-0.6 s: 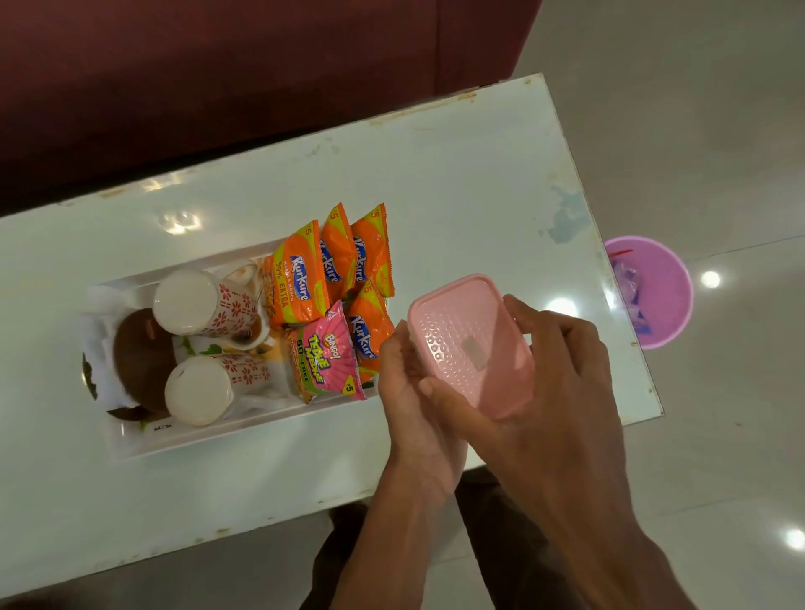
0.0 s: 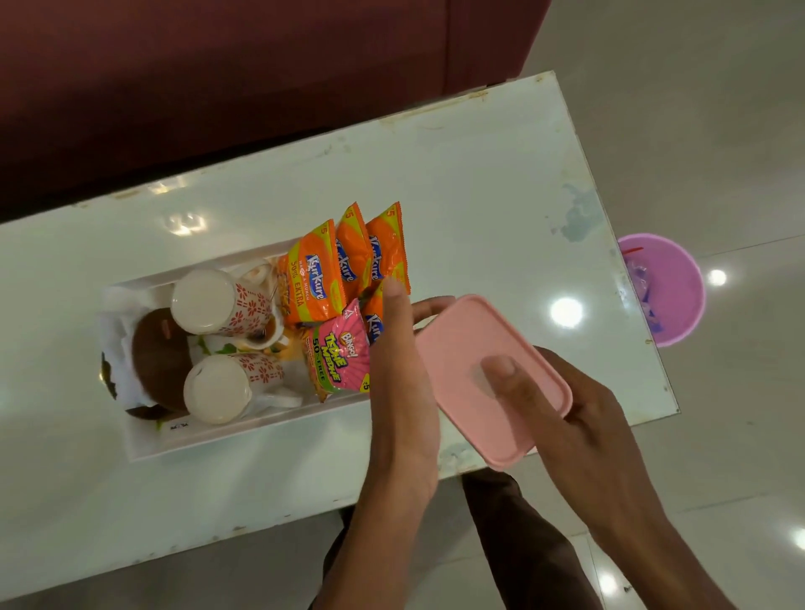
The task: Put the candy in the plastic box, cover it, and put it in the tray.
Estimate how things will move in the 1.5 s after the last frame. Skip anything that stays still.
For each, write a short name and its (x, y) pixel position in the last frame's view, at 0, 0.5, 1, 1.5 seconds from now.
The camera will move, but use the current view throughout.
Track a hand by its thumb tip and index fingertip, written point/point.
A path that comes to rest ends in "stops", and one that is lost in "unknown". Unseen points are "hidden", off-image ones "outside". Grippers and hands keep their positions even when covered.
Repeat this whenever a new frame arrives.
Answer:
pink plastic box with lid: (491, 380) (505, 367) (493, 341) (481, 276)
left hand: (389, 285)/(460, 305) (415, 301)/(475, 340) (412, 297)/(456, 310) (465, 313)/(471, 312)
right hand: (508, 361)/(483, 356) (599, 322)/(505, 330) (573, 287)/(521, 288) (492, 240)/(481, 246)

